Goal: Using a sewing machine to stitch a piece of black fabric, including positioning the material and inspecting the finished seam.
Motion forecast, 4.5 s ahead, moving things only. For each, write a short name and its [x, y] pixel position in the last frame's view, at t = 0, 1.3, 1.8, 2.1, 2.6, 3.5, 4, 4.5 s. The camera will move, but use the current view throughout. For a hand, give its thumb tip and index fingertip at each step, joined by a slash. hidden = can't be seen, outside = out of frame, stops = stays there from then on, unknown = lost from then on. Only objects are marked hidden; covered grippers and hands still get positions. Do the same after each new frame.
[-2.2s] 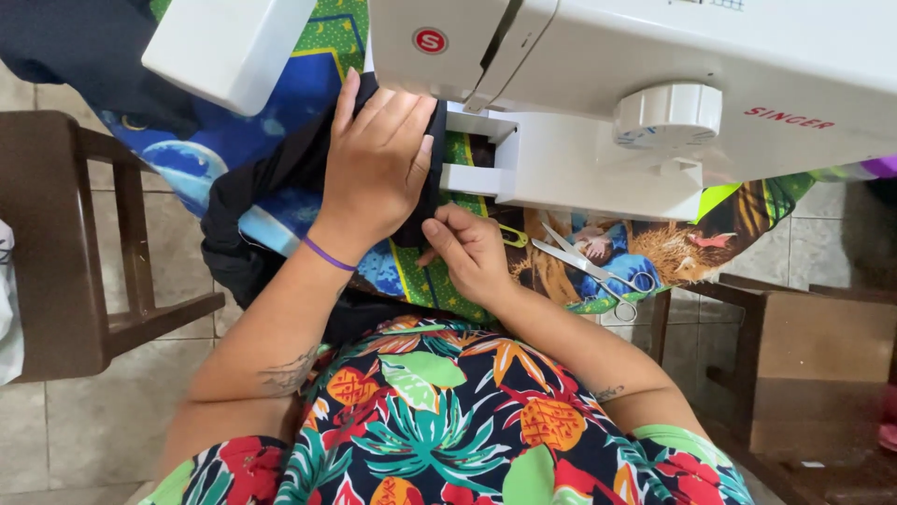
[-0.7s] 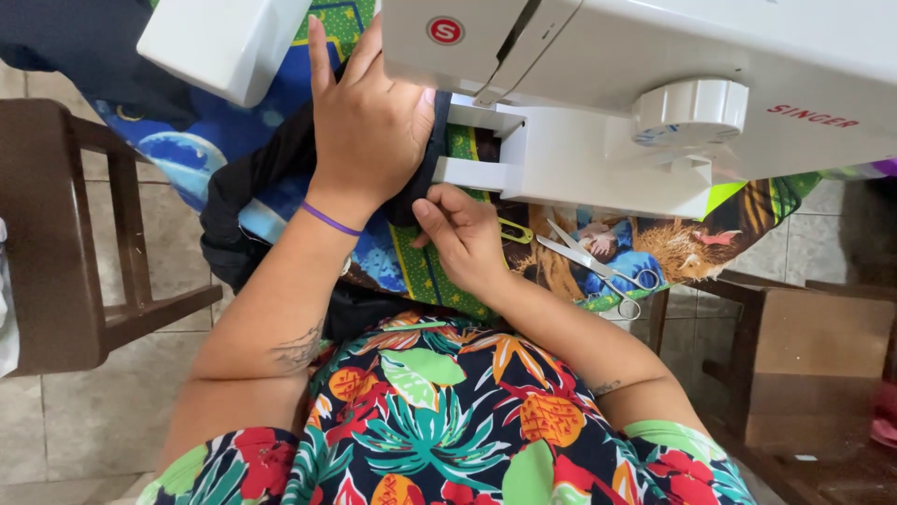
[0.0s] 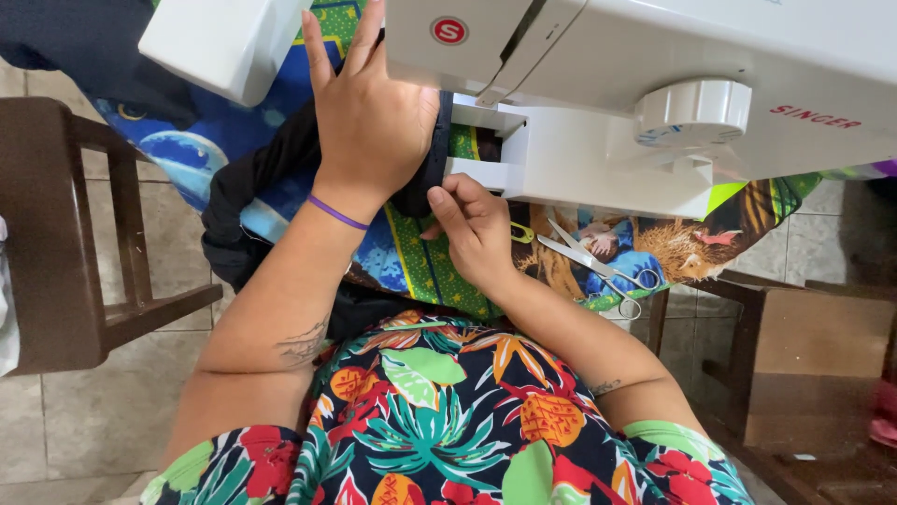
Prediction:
left hand: [428, 72]/[439, 47] [441, 54]/outside [435, 63]/[452, 27] [436, 88]/[435, 90] [428, 75]/[444, 33] [421, 71]/[448, 13] [431, 77]/[447, 60] [441, 100]/[459, 100]
right hand: [434, 192]/[439, 213] [443, 173]/[441, 178] [445, 167]/[437, 170] [457, 163]/[447, 169] [454, 159]/[447, 167] [445, 152]/[437, 151] [560, 213]/[598, 194] [618, 186]/[684, 178]

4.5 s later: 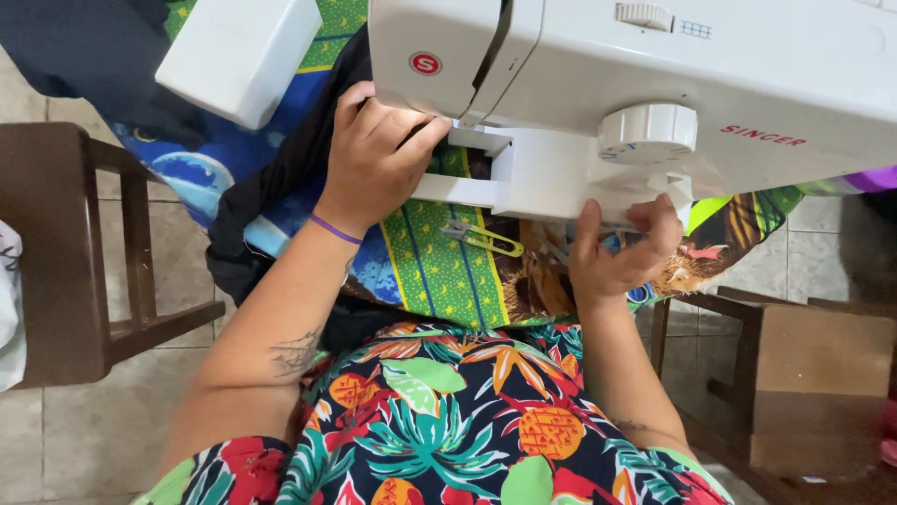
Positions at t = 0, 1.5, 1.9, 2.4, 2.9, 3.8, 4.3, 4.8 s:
black fabric garment: [273, 182] [275, 187] [271, 191] [273, 201] [274, 196] [271, 208] [260, 233] [278, 219]
left hand: [430, 125]/[446, 125] [428, 122]/[443, 126] [426, 123]/[440, 127] [427, 140]/[426, 130] [450, 127]/[410, 109] [410, 141]/[414, 143] [397, 225]/[401, 222] [367, 245]/[364, 238]
right hand: [597, 204]/[657, 197] [593, 208]/[611, 204] [506, 104]/[510, 63] [526, 132]/[514, 123] outside [861, 145]/outside outside [896, 188]/[851, 194]

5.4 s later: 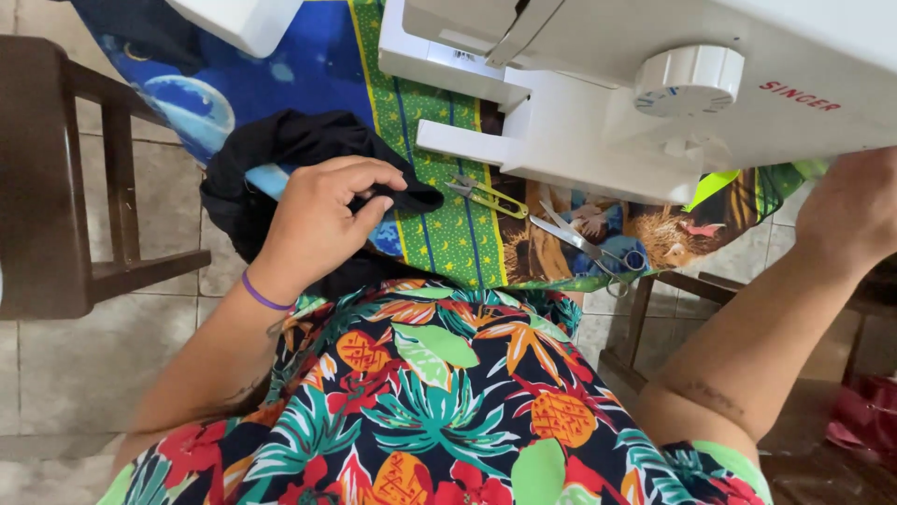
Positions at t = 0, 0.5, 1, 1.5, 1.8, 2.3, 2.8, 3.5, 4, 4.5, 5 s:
black fabric garment: [287, 151] [288, 155] [300, 168] [298, 153] [288, 156] [287, 162] [291, 165] [300, 165] [323, 184] [349, 209] [347, 225]
yellow-green thread snips: [489, 196] [489, 196] [489, 196] [491, 196] [480, 191] [435, 209] [416, 215] [419, 219] [460, 204] [475, 269] [475, 269]
left hand: [383, 196]/[401, 181] [388, 205]/[410, 185] [386, 237]/[405, 220] [403, 199]/[416, 185] [405, 203]/[411, 178] [406, 218]/[413, 184] [407, 225]/[422, 192] [410, 230]/[434, 195] [376, 280]/[389, 256] [338, 231]/[324, 187] [322, 238]/[329, 227]

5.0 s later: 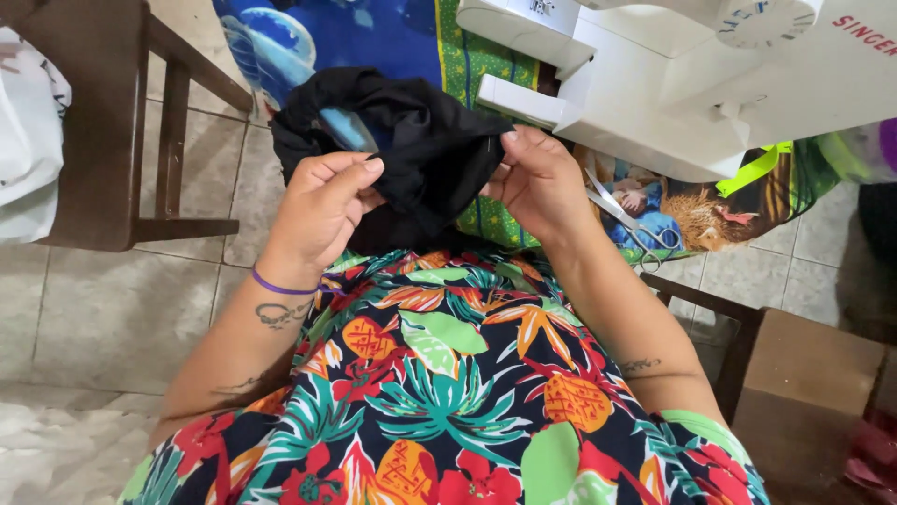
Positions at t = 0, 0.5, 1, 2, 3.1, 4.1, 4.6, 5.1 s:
black fabric garment: [406, 161] [417, 165] [438, 141] [441, 153] [409, 83] [323, 90] [342, 124] [383, 94]
left hand: [385, 165]/[392, 159] [361, 162]/[362, 139] [374, 147]/[362, 119] [370, 128]/[373, 112] outside outside unknown
right hand: [506, 139]/[498, 144] [537, 122]/[517, 135] [584, 102]/[559, 126] [523, 163]/[522, 148] [568, 20]/[563, 22] [495, 47]/[506, 54] [348, 139]/[347, 110] [426, 153]/[396, 140]

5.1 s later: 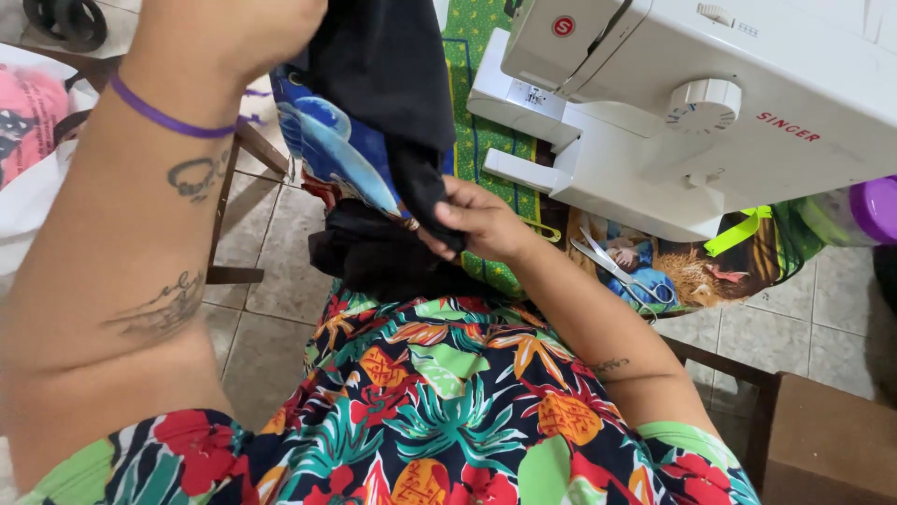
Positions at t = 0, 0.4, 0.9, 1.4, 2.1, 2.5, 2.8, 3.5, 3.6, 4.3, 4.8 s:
black fabric garment: [406, 161] [442, 211] [386, 205] [429, 206] [465, 239] [453, 244] [477, 261] [484, 248] [484, 242] [476, 230] [480, 216]
left hand: [379, 27]/[356, 36] [413, 183]/[383, 46] [366, 66]/outside [513, 78]/[506, 65] [424, 193]/[423, 174] [445, 207]/[437, 200] [479, 241]/[469, 232] [436, 221]/[410, 206] [431, 211]/[403, 190] [442, 191]/[425, 153] [420, 163]/[409, 157]
right hand: [439, 208]/[415, 197] [494, 224]/[493, 187] [496, 261]/[477, 229] [415, 235]/[435, 198] [545, 194]/[520, 167] [485, 245]/[497, 193] [486, 230]/[499, 188] [604, 205]/[598, 201] [604, 203]/[611, 187] [619, 207]/[643, 188] [639, 153]/[657, 132]

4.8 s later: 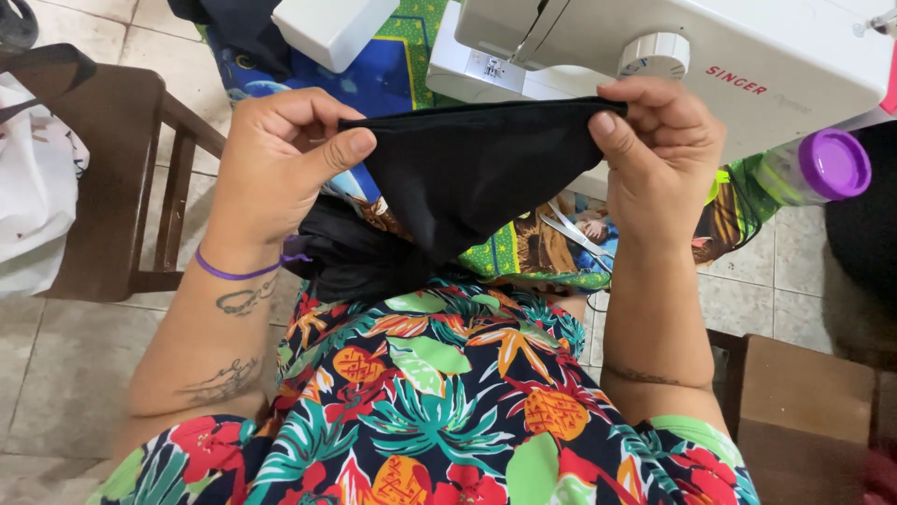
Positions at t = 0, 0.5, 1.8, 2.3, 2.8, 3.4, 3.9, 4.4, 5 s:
black fabric garment: [442, 189] [426, 222] [215, 145] [256, 159] [306, 176] [459, 269] [464, 259] [464, 292] [450, 301]
left hand: [375, 136]/[364, 131] [366, 195]/[358, 181] unknown
right hand: [596, 115]/[612, 93] [536, 177]/[534, 160] [499, 177]/[509, 163] [398, 179]/[358, 160] [592, 215]/[576, 189] [526, 251]/[515, 181] [562, 200]/[552, 218] [505, 260]/[516, 242] [508, 287]/[521, 271]

